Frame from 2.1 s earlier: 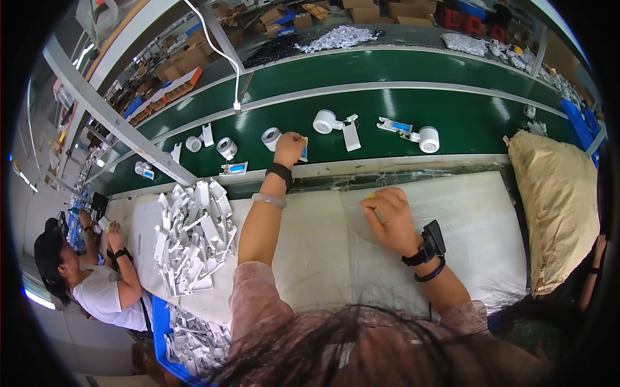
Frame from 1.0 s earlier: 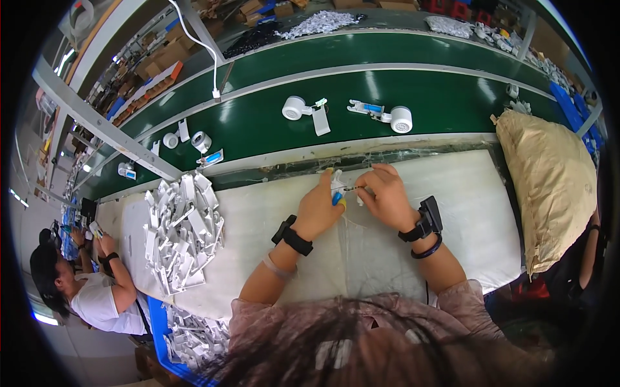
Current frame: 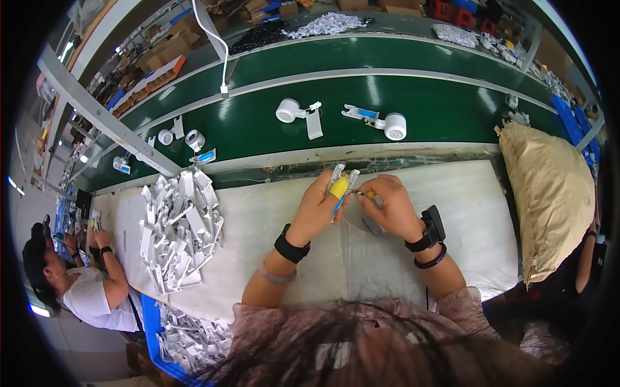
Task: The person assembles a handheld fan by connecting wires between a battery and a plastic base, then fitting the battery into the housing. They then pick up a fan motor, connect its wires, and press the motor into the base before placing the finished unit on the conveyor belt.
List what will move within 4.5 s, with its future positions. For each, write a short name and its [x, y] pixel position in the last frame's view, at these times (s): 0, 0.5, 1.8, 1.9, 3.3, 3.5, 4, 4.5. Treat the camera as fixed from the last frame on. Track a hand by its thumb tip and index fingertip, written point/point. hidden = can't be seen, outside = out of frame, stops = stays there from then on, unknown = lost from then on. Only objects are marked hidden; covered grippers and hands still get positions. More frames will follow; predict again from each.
white handheld fan assembly with blue battery: [352, 198] [350, 192] [356, 192] [356, 192] [357, 193] [357, 193] [360, 194] [370, 132]
left hand: [341, 185]/[347, 177] [338, 186]/[346, 178] [348, 201]/[358, 185] [348, 200]/[358, 185] [355, 195]/[358, 184] [354, 194]/[356, 187] [348, 188]/[354, 184] [331, 113]/[327, 106]
right hand: [363, 199]/[366, 191] [366, 192]/[370, 187] [366, 198]/[365, 193] [366, 199]/[365, 193] [367, 197]/[367, 193] [367, 196]/[366, 193] [362, 198]/[364, 189] [374, 183]/[375, 171]

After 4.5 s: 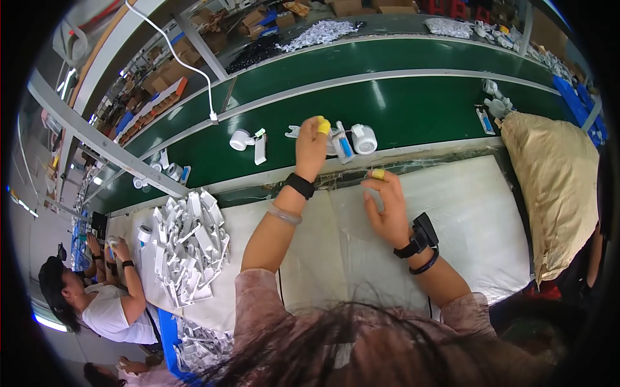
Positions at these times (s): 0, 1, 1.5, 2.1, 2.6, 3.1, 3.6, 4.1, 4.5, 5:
white handheld fan assembly with blue battery: [249, 144] [259, 154] [331, 254] [338, 229] [334, 221] stops
left hand: [324, 126]/[320, 119] [267, 149]/[268, 141] [327, 264]/[348, 235] [320, 221]/[323, 202] [334, 219]/[333, 190] [331, 205]/[338, 192] [336, 218]/[346, 200] [338, 221]/[348, 203] [337, 221]/[347, 205] [346, 219]/[347, 206]
right hand: [370, 194]/[368, 182] [370, 201]/[364, 196] [340, 247]/[336, 226] [345, 236]/[345, 230] [352, 234]/[355, 228] [357, 207]/[361, 205] [357, 214]/[353, 209] stops

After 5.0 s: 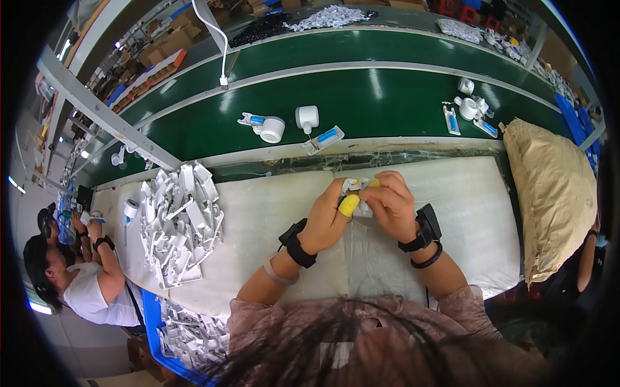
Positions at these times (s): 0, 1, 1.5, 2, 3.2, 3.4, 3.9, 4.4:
white handheld fan assembly with blue battery: [317, 130] [317, 130] [317, 130] [315, 114] [237, 126] stops
white handheld fan assembly with blue battery: [356, 196] [350, 172] [283, 114] stops
white handheld fan assembly with blue battery: [263, 127] [263, 127] [263, 127] [263, 127] [380, 195] [401, 215] [384, 221] [366, 214]
left hand: [354, 201]/[355, 188] [331, 144]/[343, 154] [326, 99]/[318, 91] [314, 139]/[312, 124] [356, 215]/[360, 180] [370, 226]/[381, 199] [352, 211]/[357, 176] [353, 210]/[349, 171]
right hand: [366, 197]/[365, 194] [370, 182]/[372, 170] [367, 183]/[365, 176] [365, 189]/[361, 183] [363, 178]/[350, 188] [367, 178]/[359, 183] [374, 200]/[374, 202] [381, 181]/[375, 184]

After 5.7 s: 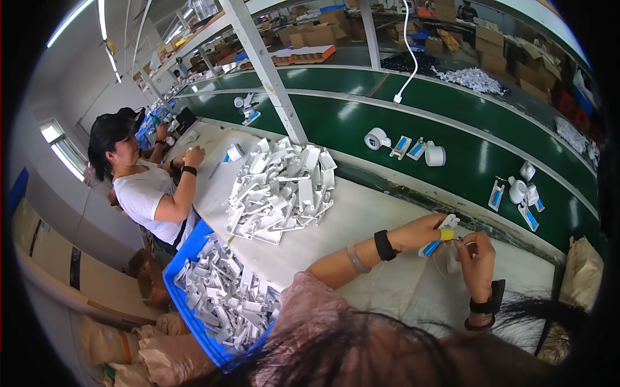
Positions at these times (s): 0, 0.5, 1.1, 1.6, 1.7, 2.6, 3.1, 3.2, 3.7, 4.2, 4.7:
white handheld fan assembly with blue battery: [445, 242] [445, 243] [446, 242] [448, 243] [448, 243] [450, 239] [455, 240] stops
left hand: [451, 234]/[455, 230] [451, 229]/[452, 233] [448, 237]/[454, 232] [447, 238]/[456, 232] [446, 238]/[456, 232] [441, 239]/[454, 223] [442, 246]/[455, 229] [441, 247]/[455, 229] [442, 247]/[455, 233] [446, 248]/[457, 231] [448, 244]/[457, 234]

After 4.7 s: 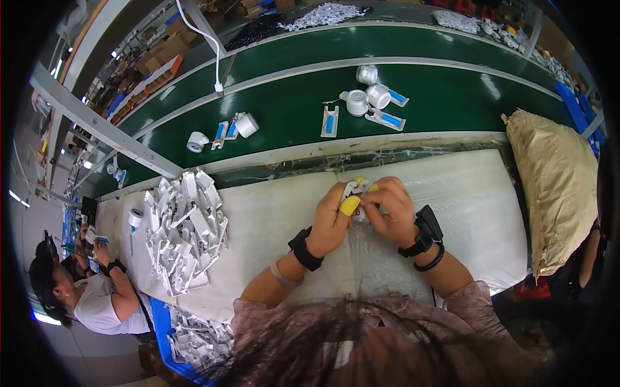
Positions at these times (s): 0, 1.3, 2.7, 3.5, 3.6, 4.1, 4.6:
white handheld fan assembly with blue battery: [356, 198] [244, 151] stops
white handheld fan assembly with blue battery: [342, 113] [321, 115] [341, 245] [335, 272] [337, 267] [349, 229] [328, 227]
left hand: [353, 200]/[358, 184] [310, 126]/[298, 117] [312, 249]/[335, 226] [306, 249]/[301, 236] [301, 246]/[296, 235] [324, 214]/[319, 197] [319, 204]/[334, 200]
right hand: [366, 202]/[366, 198] [354, 205]/[351, 198] [344, 226]/[341, 221] [317, 255]/[322, 250] [316, 255]/[318, 251] [349, 225]/[349, 216] [355, 211]/[356, 207]

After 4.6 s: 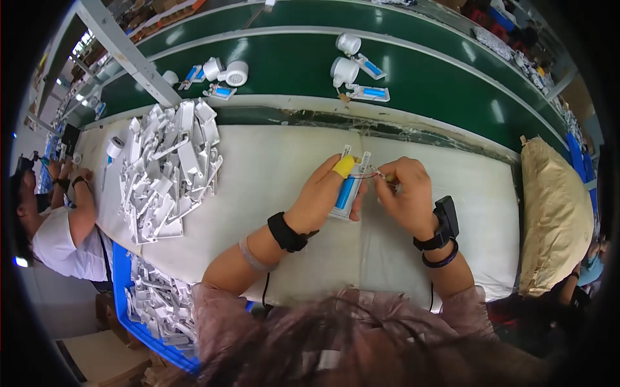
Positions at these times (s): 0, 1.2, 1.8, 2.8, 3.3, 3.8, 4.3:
white handheld fan assembly with blue battery: [358, 186] [393, 174] [393, 173] [359, 186] [355, 188] stops
left hand: [345, 159]/[359, 161] [367, 175]/[371, 174] [370, 177]/[369, 173] [353, 191]/[362, 165] [350, 198]/[361, 170] [351, 200]/[361, 172] [358, 199]/[361, 174]
right hand: [379, 179]/[383, 175] [404, 174]/[403, 167] [403, 174]/[402, 164] [376, 187]/[378, 180] [372, 193]/[375, 185] stops

